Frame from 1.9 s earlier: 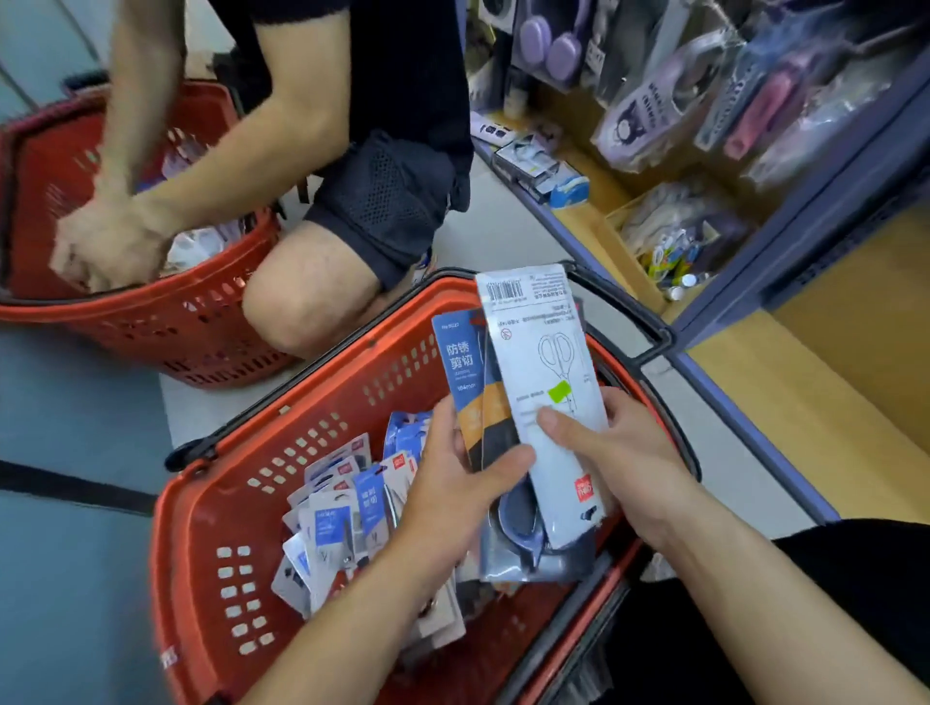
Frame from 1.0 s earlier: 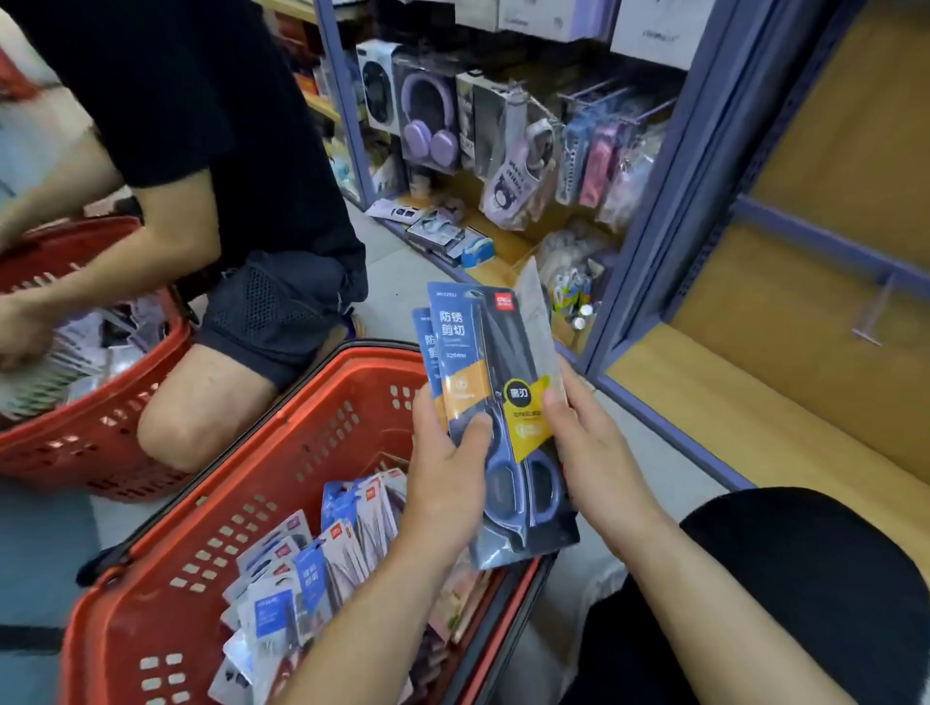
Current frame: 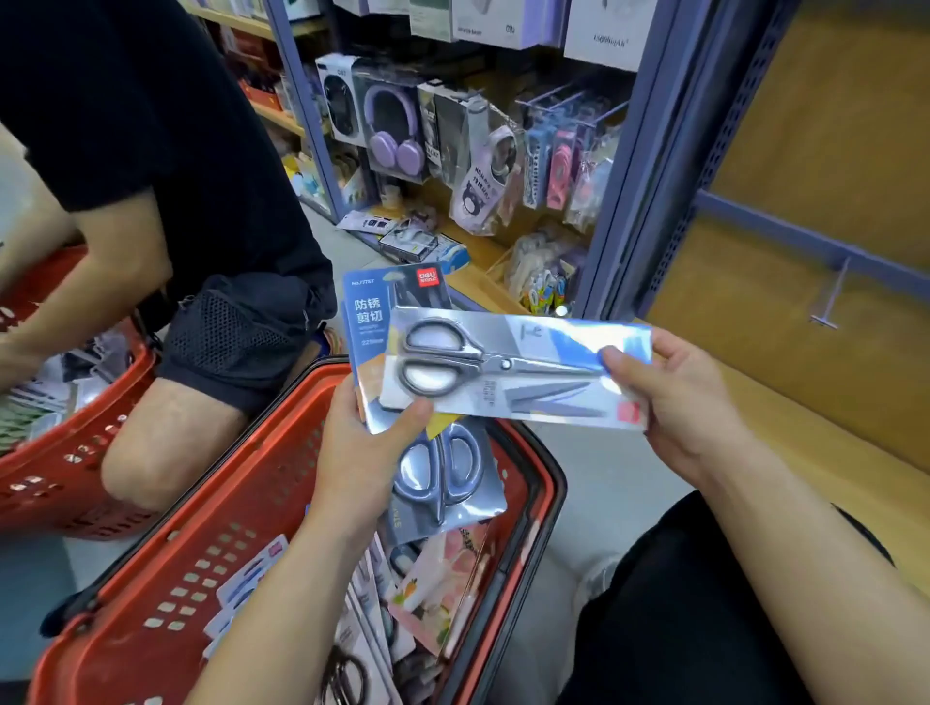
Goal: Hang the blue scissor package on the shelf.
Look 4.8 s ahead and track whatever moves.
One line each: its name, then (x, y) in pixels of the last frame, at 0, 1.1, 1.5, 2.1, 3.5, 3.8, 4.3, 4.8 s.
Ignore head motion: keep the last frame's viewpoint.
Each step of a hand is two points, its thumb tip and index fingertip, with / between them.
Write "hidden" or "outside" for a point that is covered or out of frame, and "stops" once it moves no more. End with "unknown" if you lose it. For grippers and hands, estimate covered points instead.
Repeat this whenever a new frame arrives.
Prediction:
blue-white pack of black-bladed scissors: (516, 368) (738, 382) outside outside outside stops
dark scissors pack with yellow label: (424, 414) (823, 295) outside outside outside outside outside outside
dark scissors pack with yellow label: hidden (764, 236) outside outside (925, 236) outside outside outside
left hand: (432, 401)/(403, 371) (722, 356)/(691, 291) outside/(928, 318) (854, 280)/(840, 224) (845, 279)/(839, 238) (913, 330)/(921, 291) outside outside
right hand: (598, 358)/(603, 339) (773, 409)/(792, 373) outside outside (923, 328)/outside outside outside outside

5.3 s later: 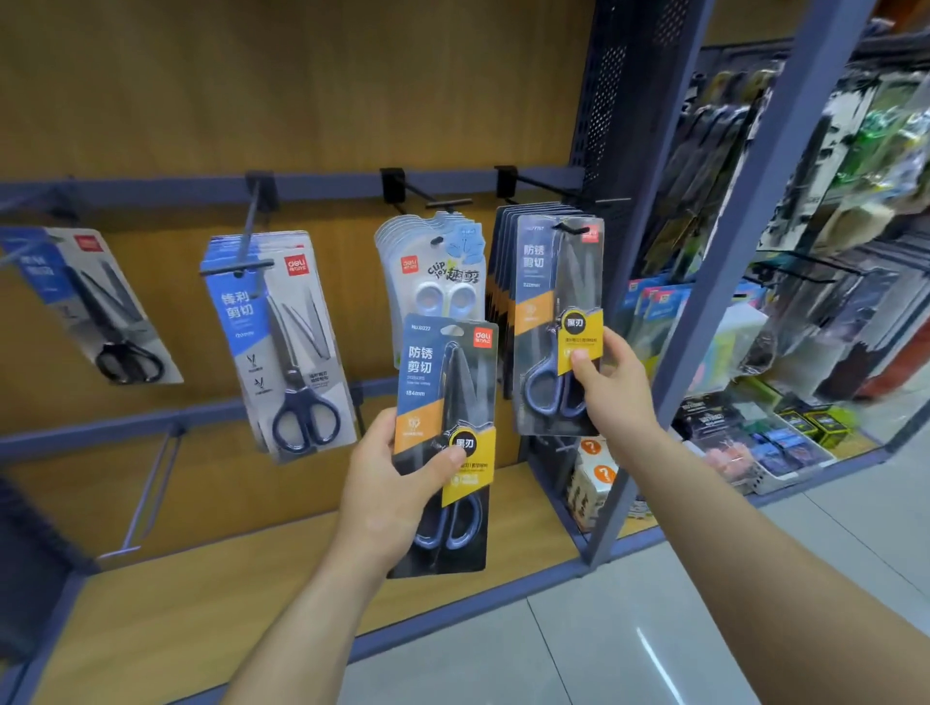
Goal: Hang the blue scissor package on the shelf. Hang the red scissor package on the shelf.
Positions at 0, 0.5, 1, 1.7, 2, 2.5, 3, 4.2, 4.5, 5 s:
dark scissors pack with yellow label: (558, 326) (528, 312) (528, 312) hidden hidden hidden hidden hidden hidden hidden
dark scissors pack with yellow label: (445, 443) (428, 452) (570, 335) (548, 308) (534, 294) (535, 308) hidden hidden hidden hidden
left hand: (461, 453)/(443, 419) (455, 453)/(435, 425) (424, 450)/(419, 417) (421, 453)/(417, 421) (412, 461)/(408, 429) (169, 612)/(156, 550) unknown
right hand: (577, 345)/(580, 323) (454, 475)/(459, 455) (591, 362)/(587, 338) (568, 321)/(558, 318) (549, 314)/(552, 313) (341, 535)/(365, 464) unknown

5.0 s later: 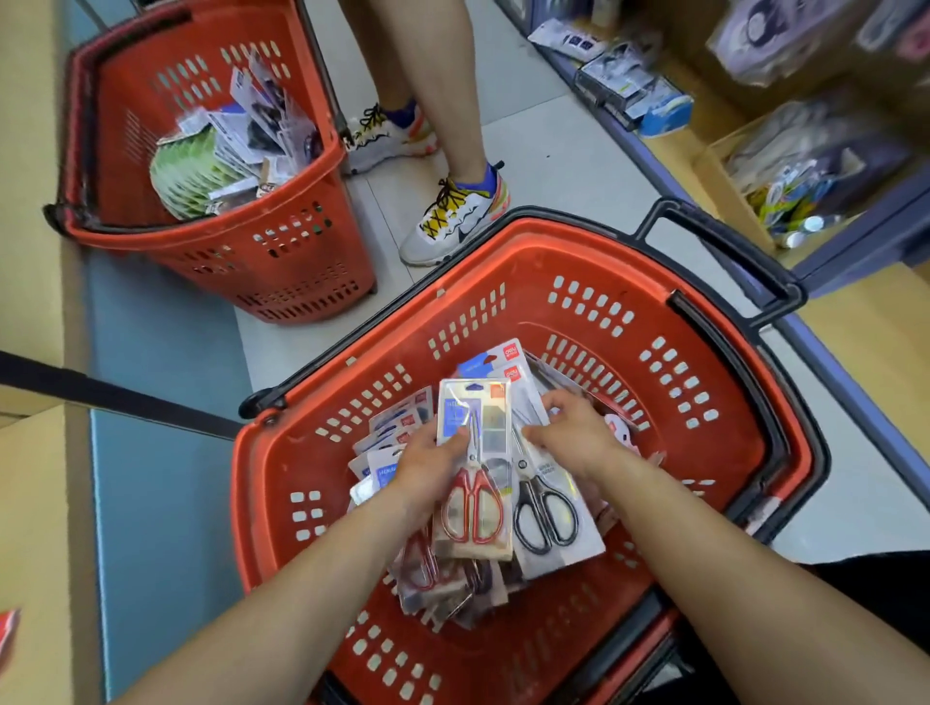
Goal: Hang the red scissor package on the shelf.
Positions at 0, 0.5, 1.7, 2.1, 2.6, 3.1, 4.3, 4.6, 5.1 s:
red-handled scissors pack: (474, 468) (505, 472) (596, 409) (714, 406) outside hidden hidden hidden hidden
blue-white pack of black-handled scissors: (545, 480) (552, 506) (631, 453) (738, 470) outside outside outside outside outside
blue-white pack of black-handled scissors: (497, 363) (505, 373) (579, 295) (669, 219) outside outside outside outside outside
blue-white pack of navy-handled scissors: hidden (475, 551) (477, 472) (532, 399) (918, 345) outside outside outside outside
left hand: (467, 426)/(474, 426) (476, 443)/(459, 438) (477, 432)/(452, 410) (538, 327)/(521, 289) outside outside outside outside outside
right hand: (526, 430)/(533, 422) (517, 457)/(510, 434) (602, 385)/(601, 357) (722, 364)/(693, 311) outside outside unknown

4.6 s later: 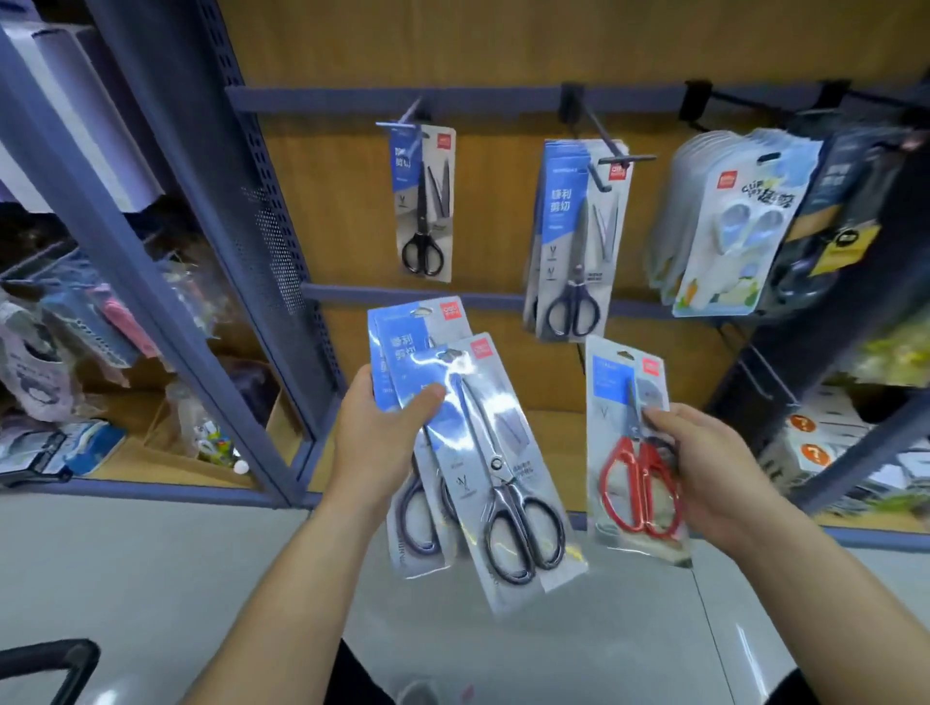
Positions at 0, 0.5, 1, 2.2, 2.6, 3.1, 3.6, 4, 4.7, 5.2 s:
red-handled scissors pack: (636, 451) (700, 498) (776, 460) (751, 436) (730, 396) stops
blue-white pack of black-handled scissors: (491, 468) (554, 515) (702, 528) (688, 503) (678, 498) (657, 483) (652, 475) (640, 453) (496, 324) (551, 298)
blue-white pack of black-handled scissors: (433, 407) (505, 457) (649, 470) (640, 462) (630, 458) (598, 450) (584, 453) (541, 440) (376, 391) (412, 381)
blue-white pack of navy-handled scissors: (407, 501) (461, 520) (584, 525) (582, 511) (573, 510) (542, 504) (535, 400) (492, 369) (322, 332) (371, 330)
left hand: (435, 385)/(417, 364) (505, 433)/(499, 411) (634, 452)/(627, 424) (623, 442)/(614, 417) (616, 437)/(606, 413) (593, 418)/(576, 403) (581, 425)/(566, 403) (536, 402)/(526, 379) (374, 350)/(362, 334) (418, 345)/(409, 329)
right hand: (638, 408)/(634, 419) (700, 503)/(702, 477) (769, 472)/(774, 454) (758, 439)/(756, 430) (724, 445)/(740, 450) (639, 532)/(643, 494) (636, 522)/(645, 490) (636, 501)/(640, 480) (537, 347)/(524, 344) (590, 337)/(581, 336)

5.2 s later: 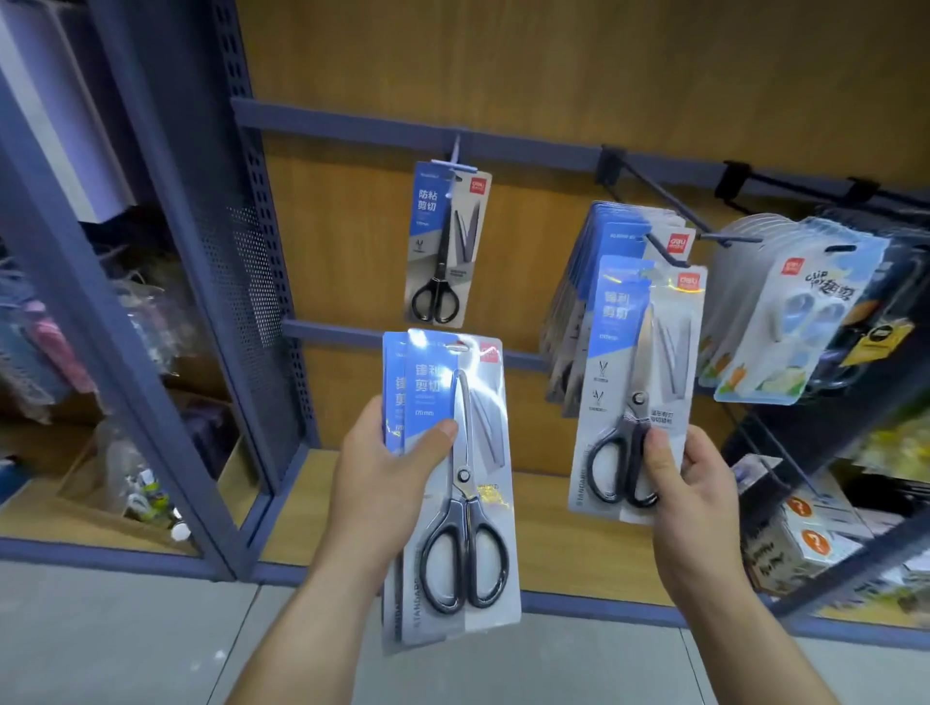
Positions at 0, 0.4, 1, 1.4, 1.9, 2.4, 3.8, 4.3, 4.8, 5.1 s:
blue-white pack of black-handled scissors: (636, 390) (658, 398) (672, 396) (620, 316) (634, 310) (634, 310) hidden hidden hidden hidden
blue-white pack of black-handled scissors: (459, 483) (481, 485) (484, 485) (491, 486) (509, 483) (651, 426) (613, 277) (613, 277) (613, 277) hidden
blue-white pack of navy-handled scissors: (392, 400) (425, 400) (428, 400) (437, 400) (448, 413) (497, 498) (522, 493) (660, 398) (671, 381) (626, 321)
blue-white pack of navy-handled scissors: hidden hidden hidden hidden (429, 390) (430, 376) (446, 409) (488, 477) stops
left hand: (449, 422)/(439, 402) (469, 423)/(459, 403) (468, 424)/(458, 406) (473, 424)/(463, 407) (491, 421)/(475, 405) (476, 418)/(470, 404) (492, 420)/(479, 406) (484, 416)/(475, 407) (483, 415)/(475, 406) (473, 419)/(478, 413)
right hand: (655, 429)/(637, 424) (670, 438)/(654, 435) (684, 438)/(664, 433) (622, 344)/(617, 354) (510, 567)/(522, 517) (629, 491)/(632, 472) (520, 520)/(530, 498) (671, 431)/(675, 429) (681, 415)/(680, 409) (643, 343)/(645, 345)

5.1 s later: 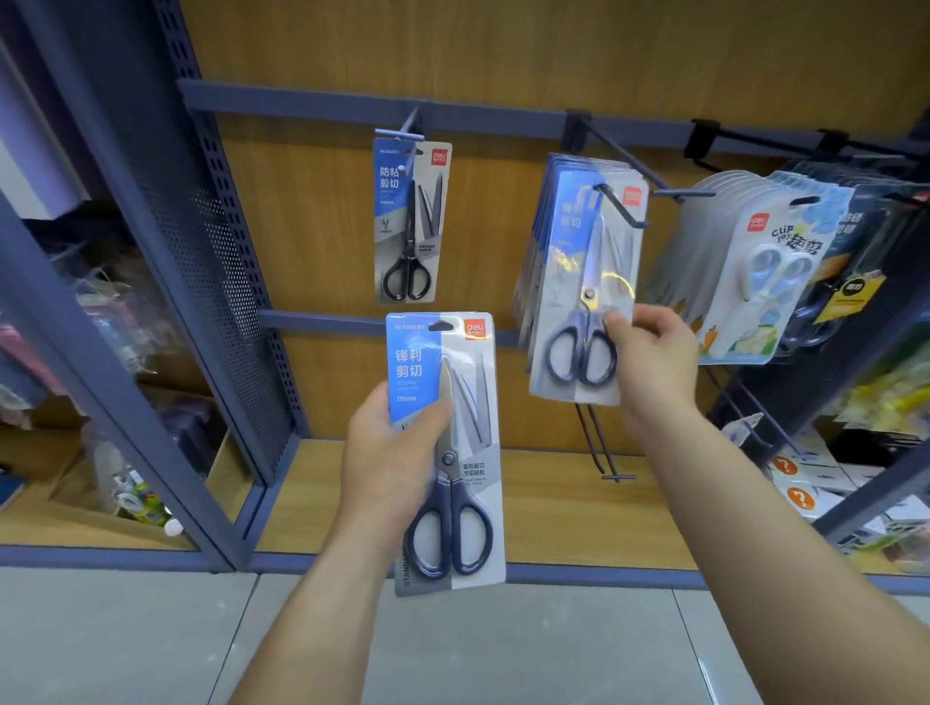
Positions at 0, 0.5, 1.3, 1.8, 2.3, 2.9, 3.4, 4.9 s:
blue-white pack of navy-handled scissors: (446, 451) (450, 441) (629, 347) (592, 287) (594, 289) hidden hidden hidden
left hand: (442, 396)/(446, 389) (453, 395)/(451, 382) (486, 424)/(485, 418) (475, 427)/(474, 420) (348, 495)/(325, 446) unknown
right hand: (614, 310)/(616, 313) (493, 451)/(498, 435) (627, 398)/(633, 352) (589, 319)/(612, 285) (430, 522)/(448, 451) outside outside outside

